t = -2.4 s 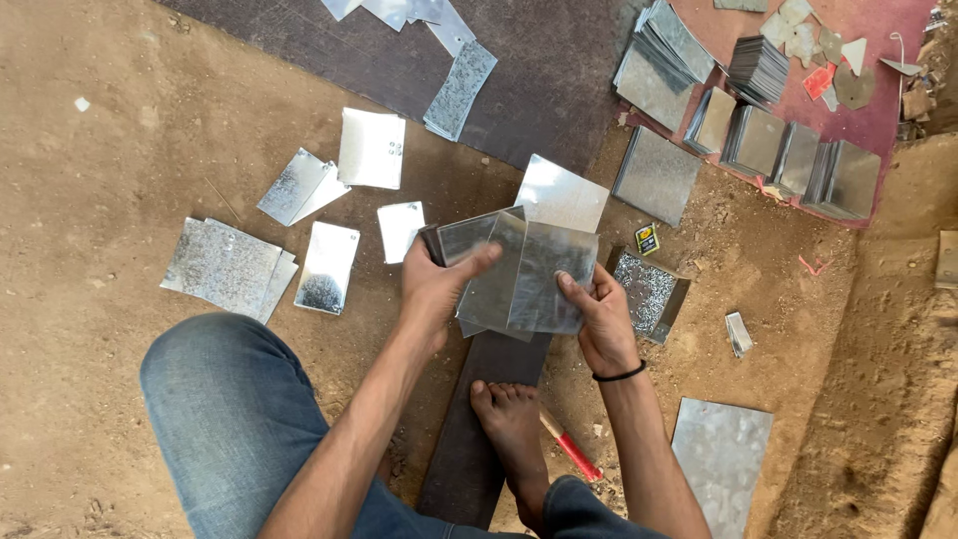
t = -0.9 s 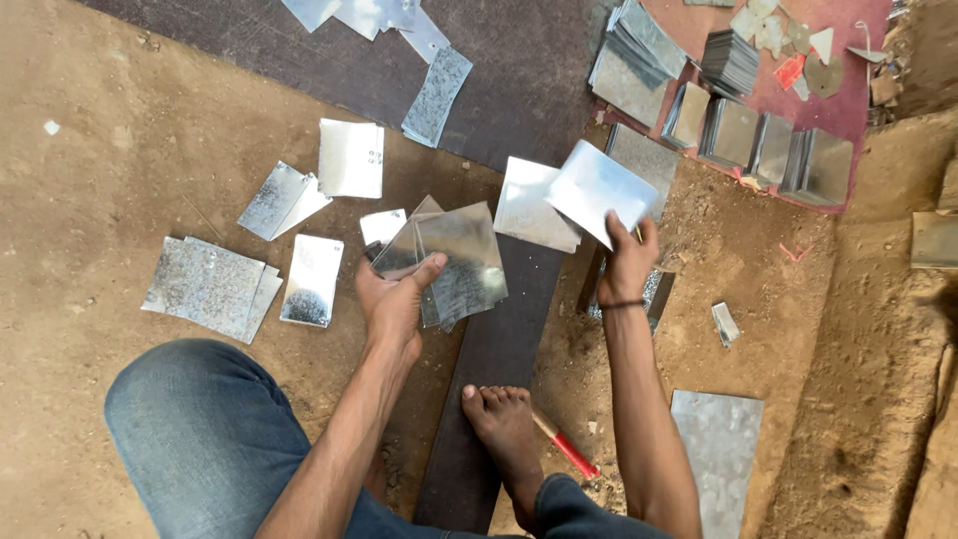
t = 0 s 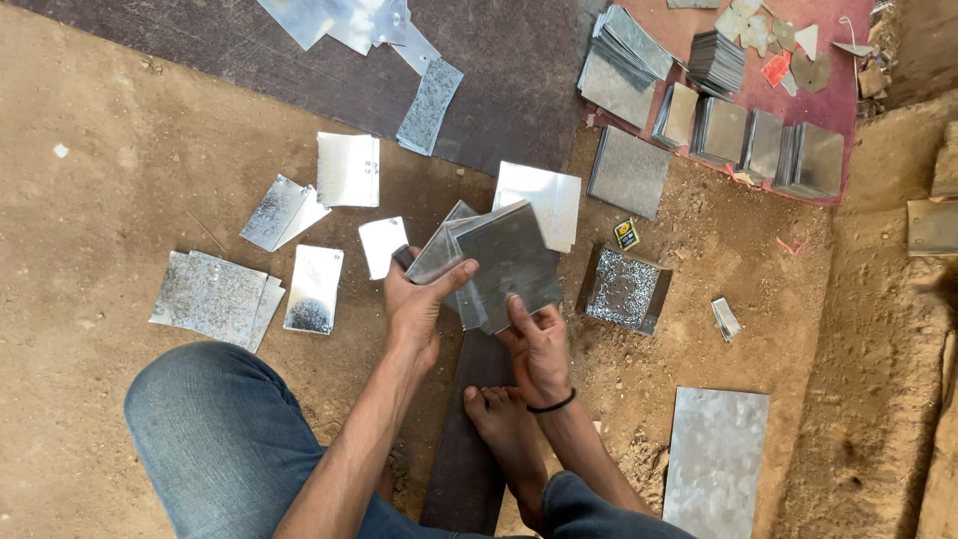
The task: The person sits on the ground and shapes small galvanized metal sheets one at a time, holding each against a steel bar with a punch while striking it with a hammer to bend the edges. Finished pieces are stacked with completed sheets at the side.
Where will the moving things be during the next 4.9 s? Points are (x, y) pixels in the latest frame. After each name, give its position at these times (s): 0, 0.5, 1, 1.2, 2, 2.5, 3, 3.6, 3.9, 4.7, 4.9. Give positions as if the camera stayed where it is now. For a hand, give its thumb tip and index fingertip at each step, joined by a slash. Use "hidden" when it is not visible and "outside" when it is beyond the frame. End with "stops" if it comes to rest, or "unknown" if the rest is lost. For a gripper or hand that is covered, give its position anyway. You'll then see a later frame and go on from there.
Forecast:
hammer with red-tipped wooden handle: (552, 430) (552, 430) (552, 430) (552, 430) (569, 438) (539, 324) (579, 360) (622, 424) stops
steel punch: (404, 259) (477, 275) (489, 298) (486, 286) (416, 307) (425, 312) (419, 305) (436, 292) (461, 295) (425, 290) (411, 322)
bunch of square galvanized sheets: (494, 265) (537, 285) (546, 300) (541, 295) (469, 325) (473, 331) (476, 318) (511, 305) (518, 306) (493, 290) (471, 334)
left hand: (469, 273)/(427, 250) (503, 280)/(497, 248) (501, 286)/(500, 272) (501, 284)/(496, 259) (446, 318)/(425, 313) (451, 323)/(428, 321) (452, 314)/(428, 310) (478, 298)/(452, 263) (477, 289)/(480, 270) (461, 301)/(438, 292) (442, 336)/(422, 327)
right hand: (520, 304)/(522, 307) (550, 305)/(559, 289) (563, 313)/(565, 305) (559, 316)/(561, 310) (480, 415)/(471, 395) (553, 352)/(547, 353) (567, 381)/(562, 385) (543, 320)/(543, 309) (541, 320)/(541, 309) (562, 310)/(557, 306) (597, 302)/(614, 298)

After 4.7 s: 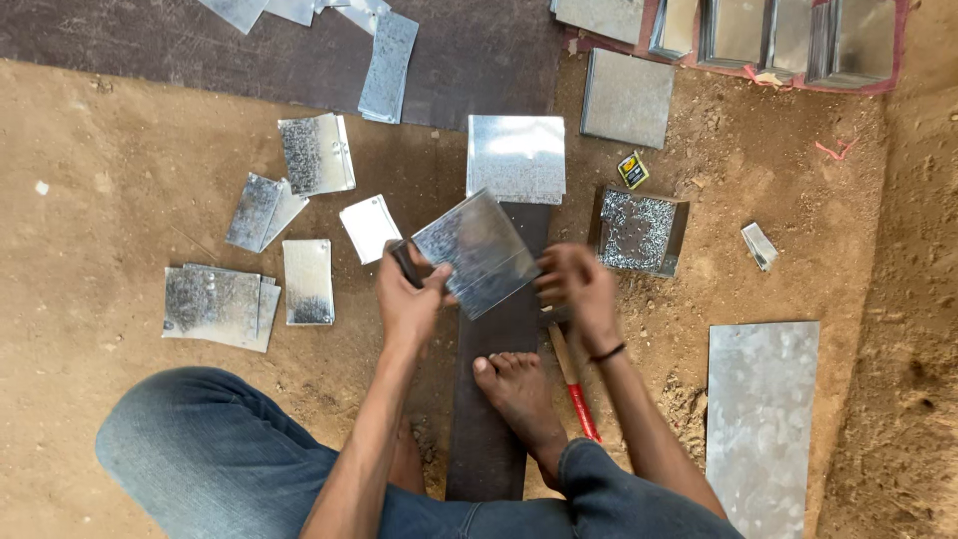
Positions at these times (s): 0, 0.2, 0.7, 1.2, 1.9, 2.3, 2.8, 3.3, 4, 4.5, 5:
hammer with red-tipped wooden handle: (569, 371) (569, 371) (569, 371) (569, 371) (569, 371) (555, 371) (522, 350) (576, 396) (760, 398) (598, 351) (592, 365)
steel punch: (407, 264) (403, 298) (411, 313) (394, 322) (406, 318) (419, 276) (468, 266) (506, 299) (499, 282) (448, 269) (411, 320)
bunch of square galvanized sheets: (476, 253) (465, 302) (471, 313) (456, 316) (467, 311) (466, 320) (466, 320) (466, 320) (466, 320) (466, 320) (468, 313)
left hand: (447, 269)/(422, 264) (437, 307)/(414, 302) (445, 320)/(424, 316) (430, 326)/(412, 318) (442, 322)/(417, 314) (420, 279)/(427, 268) (473, 278)/(478, 258) (502, 306)/(509, 286) (498, 294)/(505, 273) (438, 273)/(444, 260) (445, 318)/(421, 314)
right hand: (563, 262)/(559, 258) (608, 247)/(627, 239) (637, 244)/(639, 242) (508, 298)/(507, 288) (521, 304)/(520, 297) (570, 379)/(594, 379) (568, 367)/(563, 368) (600, 409)/(602, 396) (681, 422)/(665, 409) (597, 378)/(609, 373) (610, 250)/(618, 251)

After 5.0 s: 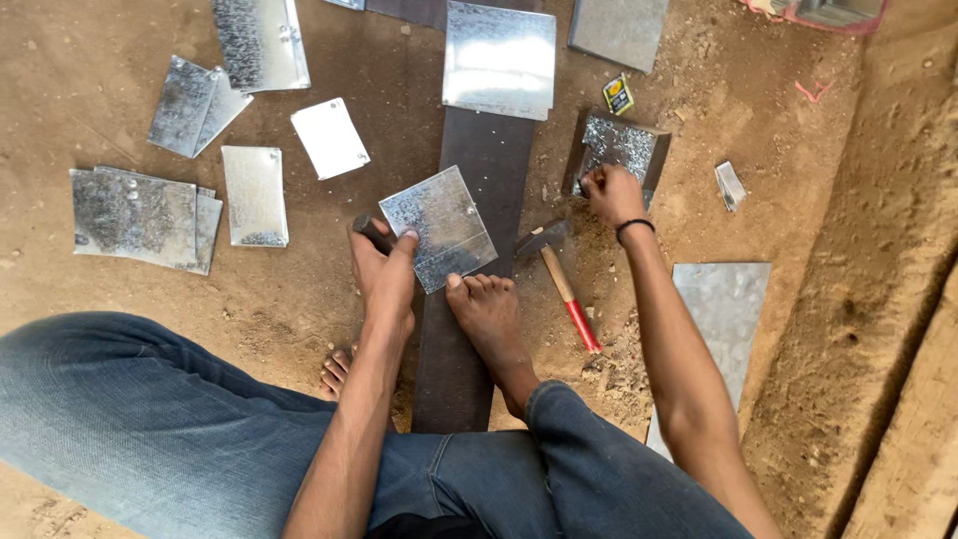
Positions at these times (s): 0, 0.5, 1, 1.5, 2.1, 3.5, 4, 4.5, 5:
hammer with red-tipped wooden handle: (563, 287) (563, 287) (563, 287) hidden hidden (552, 267) (551, 266) (522, 256) (519, 272)
steel punch: (374, 237) (375, 232) (353, 239) (368, 234) (355, 223) (484, 217) (484, 217) (423, 172) (384, 228)
left hand: (411, 237)/(385, 230) (402, 241)/(384, 235) (387, 245)/(369, 240) (402, 239)/(384, 233) (408, 225)/(378, 215) (473, 221)/(480, 201) (477, 225)/(482, 203) (419, 180)/(422, 161) (411, 221)/(396, 220)
right hand: (584, 179)/(591, 182) (584, 188)/(593, 189) (534, 208)/(527, 200) (486, 232)/(488, 218) (520, 236)/(524, 225) (576, 326)/(572, 339) (577, 327)/(570, 328) (546, 305)/(554, 305) (541, 313)/(551, 312)

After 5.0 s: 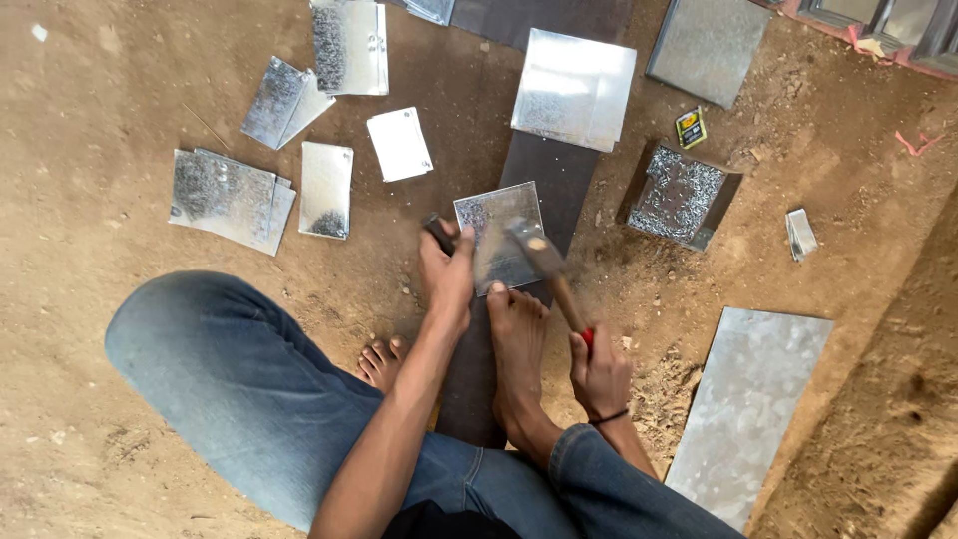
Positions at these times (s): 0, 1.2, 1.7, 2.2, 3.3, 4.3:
hammer with red-tipped wooden handle: (563, 292) (609, 324) stops
steel punch: (440, 235) (447, 104) (453, 146) (422, 184) (477, 187) (524, 66)
bunch of square galvanized sheets: (501, 238) (216, 194) stops
bunch of shiny square galvanized sheets: (573, 90) (592, 71) (559, 167) (527, 230) (561, 208) (592, 95)
left hand: (466, 232)/(452, 229) (480, 113)/(461, 110) (498, 171)/(465, 158) (477, 216)/(448, 189) (508, 186)/(497, 184) (538, 74)/(534, 68)
right hand: (579, 336)/(589, 336) (602, 97)/(618, 80) (592, 194)/(597, 176) (574, 245)/(580, 223) (580, 220)/(597, 199) (624, 119)/(624, 115)

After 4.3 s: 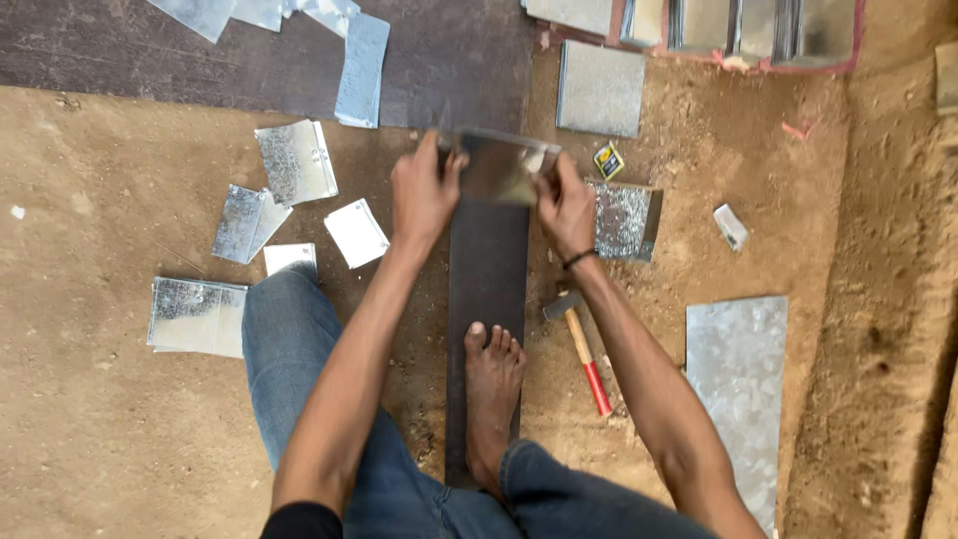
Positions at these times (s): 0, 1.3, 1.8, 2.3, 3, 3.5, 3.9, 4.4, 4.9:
hammer with red-tipped wooden handle: (582, 349) (582, 349) (582, 349) (582, 349) (582, 349) (582, 349) (578, 345) (614, 412) (662, 426)
steel punch: (445, 153) (388, 295) (386, 303) (376, 304) (386, 307) (379, 311) (440, 260) (486, 281) (488, 280)
bunch of shiny square galvanized sheets: (503, 168) (451, 293) (453, 294) (442, 294) (449, 298) (446, 297) (458, 299) stops
left hand: (458, 157)/(453, 153) (424, 299)/(404, 294) (421, 306)/(401, 299) (410, 307)/(391, 304) (422, 313)/(400, 307) (416, 314)/(391, 310) (439, 276)/(446, 258) (476, 292)/(488, 271) (479, 289)/(489, 270)
right hand: (542, 173)/(542, 170) (589, 238)/(605, 215) (617, 236)/(612, 229) (483, 288)/(485, 278) (487, 295)/(493, 286) (494, 295)/(500, 286) (575, 362)/(586, 362) (591, 411)/(594, 390) (601, 419)/(592, 408)

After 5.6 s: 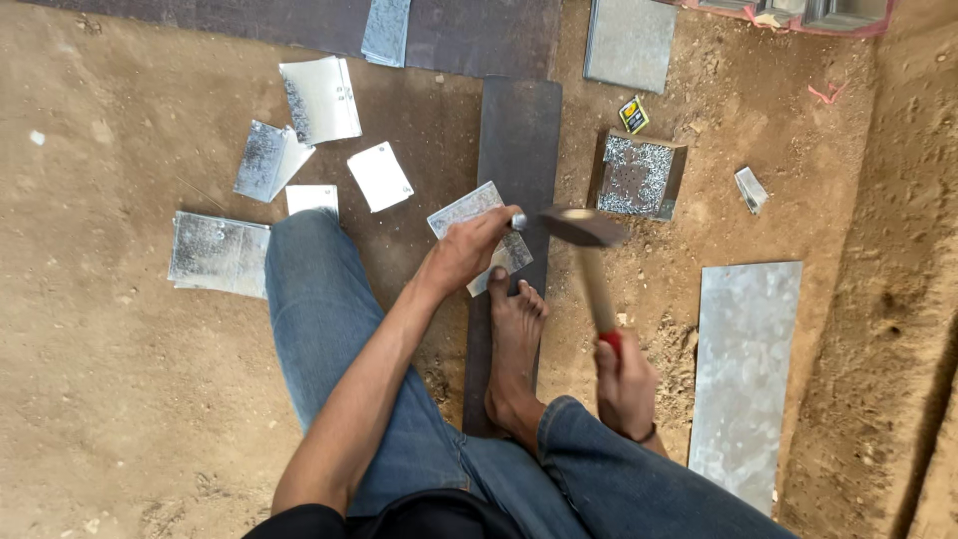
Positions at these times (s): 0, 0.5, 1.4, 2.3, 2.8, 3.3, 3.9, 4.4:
hammer with red-tipped wooden handle: (596, 284) (540, 275) (608, 282) (608, 282) (608, 282) (593, 282) (544, 265) (617, 304)
steel punch: (515, 223) (478, 178) (424, 249) (406, 244) (428, 231) (385, 204) (494, 190) (524, 221)
left hand: (503, 227)/(517, 210) (478, 183)/(484, 168) (456, 256)/(438, 249) (437, 251)/(420, 244) (460, 239)/(442, 234) (407, 202)/(401, 192) (493, 203)/(499, 181) (515, 229)/(526, 206)
right hand: (610, 349)/(605, 345) (567, 326)/(577, 322) (627, 213)/(637, 207) (527, 230)/(526, 220) (535, 231)/(537, 221) (584, 271)/(614, 263) (564, 292)/(560, 294) (607, 317)/(596, 304)

